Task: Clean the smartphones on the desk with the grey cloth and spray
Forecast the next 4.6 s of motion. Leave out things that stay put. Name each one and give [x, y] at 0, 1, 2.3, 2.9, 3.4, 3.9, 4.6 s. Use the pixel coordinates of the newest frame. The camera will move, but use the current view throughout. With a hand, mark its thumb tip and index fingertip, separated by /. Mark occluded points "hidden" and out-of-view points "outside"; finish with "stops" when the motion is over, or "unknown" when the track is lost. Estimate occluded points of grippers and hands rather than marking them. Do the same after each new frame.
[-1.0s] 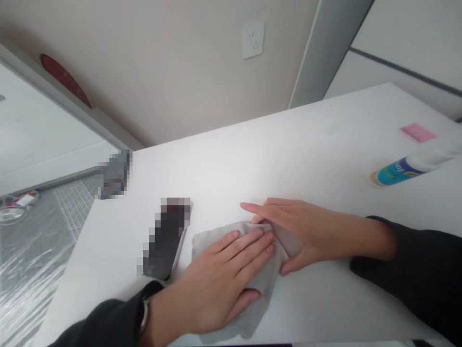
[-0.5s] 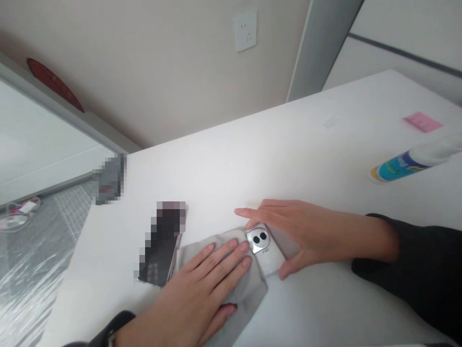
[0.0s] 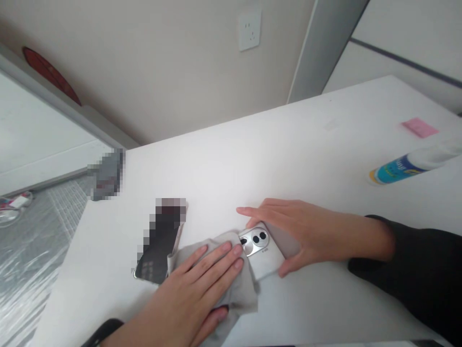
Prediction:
grey cleaning cloth: [215, 285] [221, 285] [229, 279] [237, 279] [210, 294] [214, 292] [239, 279]
white-backed smartphone: [256, 256] [254, 258] [265, 257] [257, 261] [251, 264] [255, 262] hidden
left hand: [228, 297]/[249, 262] [229, 302]/[248, 262] [247, 318]/[260, 259] [255, 323]/[267, 255] [215, 307]/[235, 272] [217, 307]/[242, 274] [257, 303]/[275, 250]
right hand: [270, 276]/[234, 214] [271, 278]/[237, 218] [270, 284]/[235, 220] [271, 281]/[235, 217] [271, 280]/[236, 216] [271, 286]/[235, 215] [272, 281]/[235, 219]

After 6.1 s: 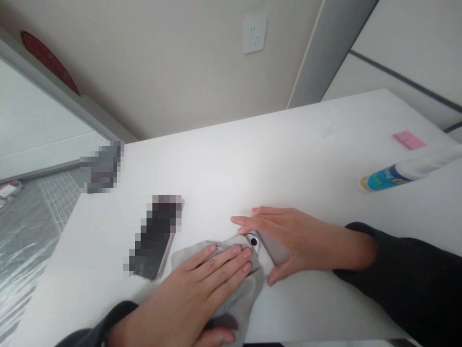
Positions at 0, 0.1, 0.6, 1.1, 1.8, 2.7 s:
grey cleaning cloth: [220, 286] [231, 280] [206, 290] [225, 288] [203, 279] [246, 266]
white-backed smartphone: [258, 256] [255, 258] [243, 264] [241, 264] [236, 264] [273, 237]
left hand: [228, 328]/[253, 268] [242, 318]/[266, 265] [203, 307]/[231, 276] [242, 310]/[260, 262] [192, 285]/[224, 258] [267, 253]/[276, 237]
right hand: [260, 286]/[228, 224] [261, 285]/[229, 224] [258, 283]/[230, 227] [263, 286]/[232, 227] [261, 282]/[227, 230] [276, 207]/[249, 187]

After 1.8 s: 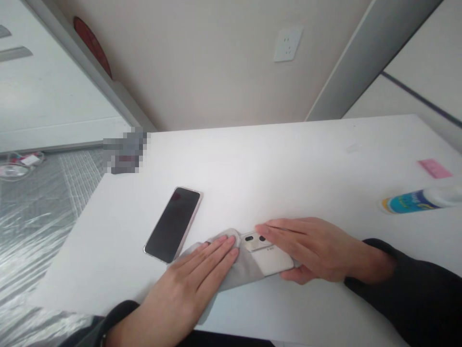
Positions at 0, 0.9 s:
grey cleaning cloth: [219, 268] [269, 260]
white-backed smartphone: [260, 257] [297, 238]
left hand: [206, 273]/[240, 252] [297, 250]/[297, 239]
right hand: [281, 278]/[255, 224] [304, 210]/[272, 188]

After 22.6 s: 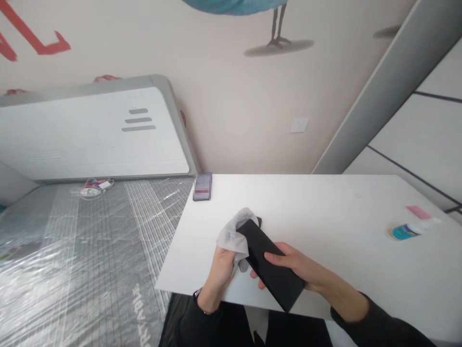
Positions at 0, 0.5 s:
white-backed smartphone: [269, 264] [280, 259]
right hand: [261, 252]/[256, 261] [271, 249]/[264, 256]

